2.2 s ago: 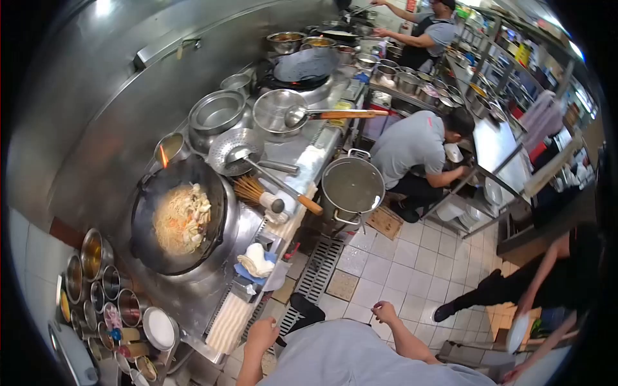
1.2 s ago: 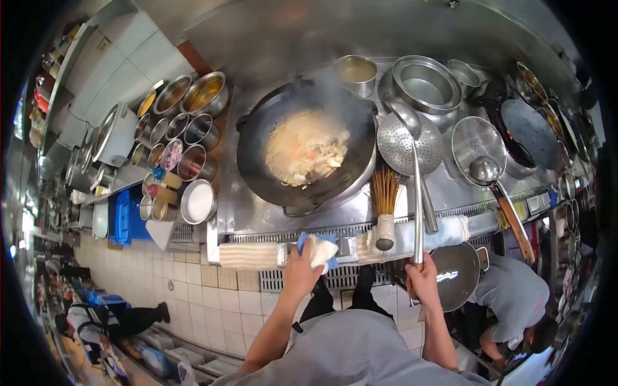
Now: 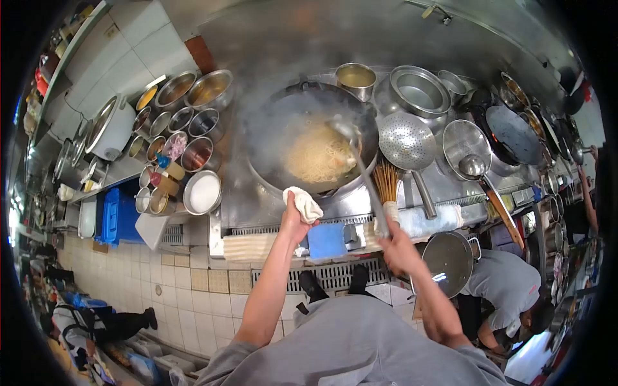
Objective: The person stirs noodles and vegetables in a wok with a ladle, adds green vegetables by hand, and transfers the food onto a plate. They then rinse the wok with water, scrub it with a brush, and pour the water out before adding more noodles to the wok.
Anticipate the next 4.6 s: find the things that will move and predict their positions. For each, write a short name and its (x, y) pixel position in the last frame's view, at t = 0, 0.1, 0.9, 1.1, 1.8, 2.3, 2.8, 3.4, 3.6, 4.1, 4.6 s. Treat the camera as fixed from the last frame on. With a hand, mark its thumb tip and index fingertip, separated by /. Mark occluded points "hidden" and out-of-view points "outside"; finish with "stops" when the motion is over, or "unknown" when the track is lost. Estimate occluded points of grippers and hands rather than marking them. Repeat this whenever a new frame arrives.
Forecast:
black wok: (309, 138) (310, 139) (316, 159) (316, 148) (318, 157) (310, 137) stops
long steel ladle with wooden grip: (365, 179) (361, 192) (354, 188) (358, 186) (360, 186) (371, 173) (361, 141) (361, 173) (368, 207) (361, 202) (385, 170)
white cloth: (303, 204) (306, 198) (312, 239) (314, 212) (310, 238) (306, 197) (301, 236) (298, 262) (290, 266) (296, 266) (292, 270)
stir-fried noodles with vegetables: (317, 152) (318, 150) (313, 130) (316, 144) (314, 135) (304, 137) (302, 138) (322, 147) (329, 139) (328, 140) (317, 141)
left hand: (290, 191)/(308, 196) (296, 183)/(309, 187) (312, 230)/(317, 229) (315, 205)/(319, 205) (313, 231)/(316, 228) (305, 188)/(310, 189) (294, 222)/(306, 225) (291, 253)/(304, 251) (282, 254)/(297, 250) (296, 258)/(302, 253) (291, 262)/(295, 256)
right hand: (378, 241)/(385, 214) (379, 256)/(382, 228) (394, 249)/(394, 218) (392, 234)/(391, 210) (399, 240)/(398, 210) (386, 224)/(390, 203) (362, 176)/(362, 160) (421, 204)/(404, 179) (427, 251)/(418, 225) (413, 249)/(406, 223) (411, 223)/(415, 200)

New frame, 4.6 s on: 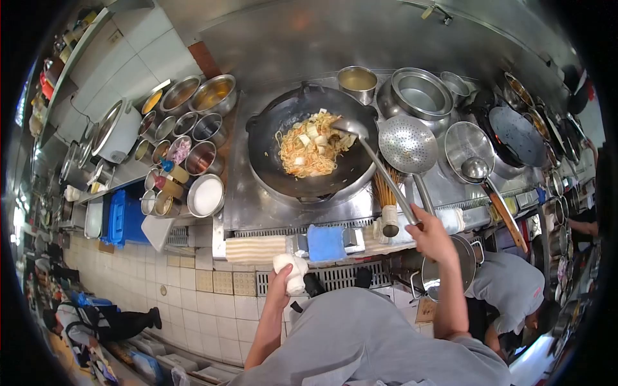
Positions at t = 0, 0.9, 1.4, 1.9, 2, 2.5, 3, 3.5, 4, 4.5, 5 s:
black wok: (313, 142) (312, 150) (313, 163) (311, 144) (310, 142) (310, 142) (310, 142) (310, 142) (318, 140) (342, 165) (342, 165)
long steel ladle with wooden grip: (384, 174) (364, 225) (361, 197) (365, 198) (374, 187) (355, 155) (338, 170) (365, 201) (420, 201) (416, 215) (416, 215)
white cloth: (292, 272) (311, 212) (308, 243) (304, 201) (298, 210) (275, 284) (282, 279) (297, 258) (306, 203) (302, 222) (331, 252)
left hand: (289, 265)/(293, 259) (306, 200)/(315, 201) (307, 234)/(314, 233) (301, 190)/(309, 193) (293, 196)/(302, 200) (272, 274)/(279, 273) (279, 271)/(285, 268) (295, 247)/(301, 245) (297, 185)/(309, 193) (304, 218)/(308, 212) (324, 267)/(335, 239)
right hand: (407, 228)/(412, 205) (405, 287)/(404, 256) (395, 256)/(395, 227) (392, 256)/(393, 234) (388, 246)/(390, 224) (369, 201)/(367, 184) (383, 199)/(368, 178) (407, 265)/(405, 239) (418, 254)/(426, 232) (431, 278)/(433, 278) (304, 379)/(304, 382)

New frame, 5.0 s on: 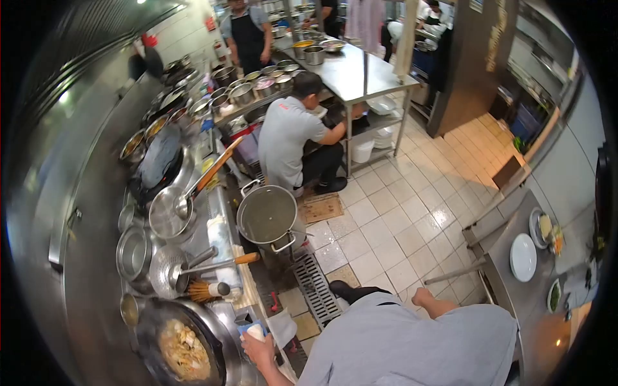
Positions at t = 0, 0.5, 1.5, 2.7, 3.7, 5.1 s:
left hand: (270, 338)/(243, 333) (335, 282)/(311, 271) (433, 157)/(424, 151) (424, 72)/(416, 65) (372, 48)/(367, 46) (263, 75)/(258, 78)
right hand: (414, 299)/(419, 295) (424, 266)/(426, 263) (474, 211)/(474, 213) (476, 122)/(476, 125) (408, 66)/(407, 68) (354, 51)/(352, 47)

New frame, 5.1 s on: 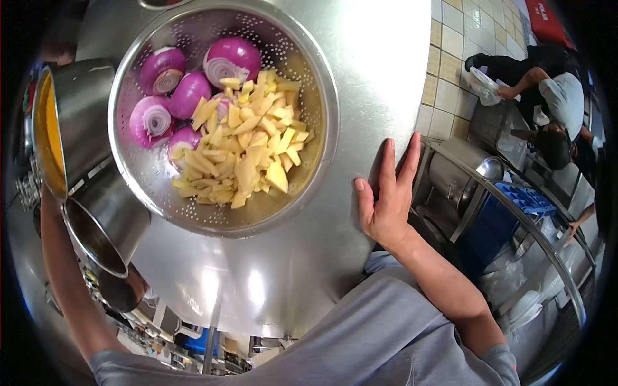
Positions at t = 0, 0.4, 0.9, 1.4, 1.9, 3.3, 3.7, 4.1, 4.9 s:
bunch of green vegetable stalks: hidden hidden hidden hidden (41, 293) (322, 364) (295, 367) (268, 369) (212, 363)
left hand: (55, 146)/(53, 144) (57, 148)/(55, 146) (54, 151)/(53, 148) (44, 171)/(41, 166) (50, 300)/(44, 281) (324, 380)/(321, 378) (296, 381)/(293, 379) (269, 382)/(266, 380) (212, 372)/(211, 371)
right hand: (360, 178)/(392, 138) (360, 178)/(392, 137) (360, 179)/(392, 136) (363, 179)/(398, 141) (383, 209)/(414, 172) (352, 286)/(352, 278) (334, 278)/(336, 273) (234, 320)/(229, 315) (210, 374)/(209, 373)

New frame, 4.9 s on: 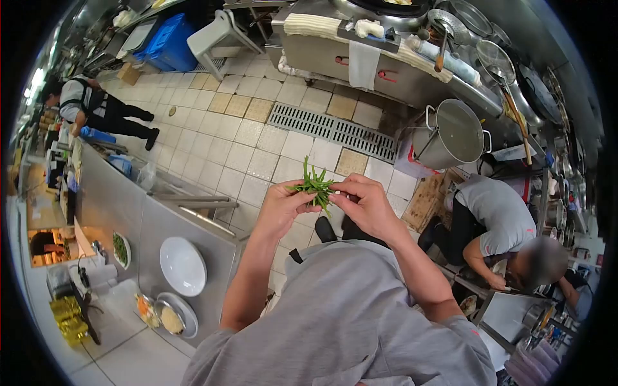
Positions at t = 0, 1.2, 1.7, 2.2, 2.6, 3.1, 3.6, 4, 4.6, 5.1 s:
black wok: (388, 6) (388, 6) (388, 6) (388, 6) (388, 6) (388, 6) (388, 6) (388, 6) outside (377, 1)
long steel ladle with wooden grip: (443, 44) (443, 44) (443, 44) (443, 44) (443, 44) (444, 43) (446, 47) (408, 11) stops
white cloth: (369, 29) (369, 29) (369, 29) (369, 29) (369, 29) (369, 29) (375, 31) (372, 30) (361, 7) (365, 8)
bunch of green vegetable stalks: (316, 186) (346, 0) outside outside outside outside outside outside outside hidden
left hand: (311, 190)/(319, 185) outside outside outside outside (342, 1)/(339, 6) (376, 26)/(380, 13) (377, 19)/(377, 15) outside outside
right hand: (335, 199)/(333, 189) (372, 11)/(373, 12) (391, 41)/(392, 43) (405, 37)/(407, 39) outside (442, 38)/(445, 39) (434, 47)/(437, 51) (418, 11)/(422, 9) (417, 9)/(419, 5) (427, 1)/(429, 3)

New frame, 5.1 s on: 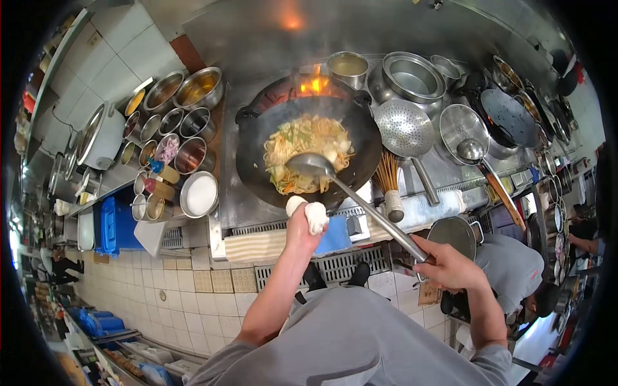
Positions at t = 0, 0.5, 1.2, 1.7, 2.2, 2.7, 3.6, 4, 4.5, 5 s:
black wok: (308, 152) (313, 157) (310, 141) (311, 147) (304, 131) (304, 130) (304, 130) (307, 131) (313, 139) (312, 151)
long steel ladle with wooden grip: (363, 205) (351, 185) (357, 199) (347, 169) (364, 181) (353, 158) (367, 195) (375, 187) (350, 175) (356, 199)
white cloth: (309, 213) (308, 218) (312, 205) (314, 211) (301, 190) (282, 259) (294, 221) (304, 189) (311, 200) (313, 212)
stir-fried noodles with vegetables: (307, 153) (313, 147) (313, 148) (312, 140) (307, 134) (303, 136) (317, 141) (314, 135) (311, 133) (313, 148)
left hand: (305, 197)/(313, 197) (304, 208)/(310, 209) (309, 197)/(316, 197) (310, 206)/(315, 205) (298, 179)/(306, 183) (274, 247)/(285, 243) (282, 209)/(300, 211) (301, 180)/(310, 181) (311, 193)/(318, 194) (310, 197)/(319, 199)
right hand: (417, 267)/(413, 235) (398, 239)/(396, 213) (404, 252)/(397, 228) (385, 220)/(383, 195) (406, 241)/(404, 216) (376, 204)/(373, 186) (418, 247)/(412, 219) (411, 261)/(411, 232) (402, 222)/(394, 197) (417, 249)/(407, 223)

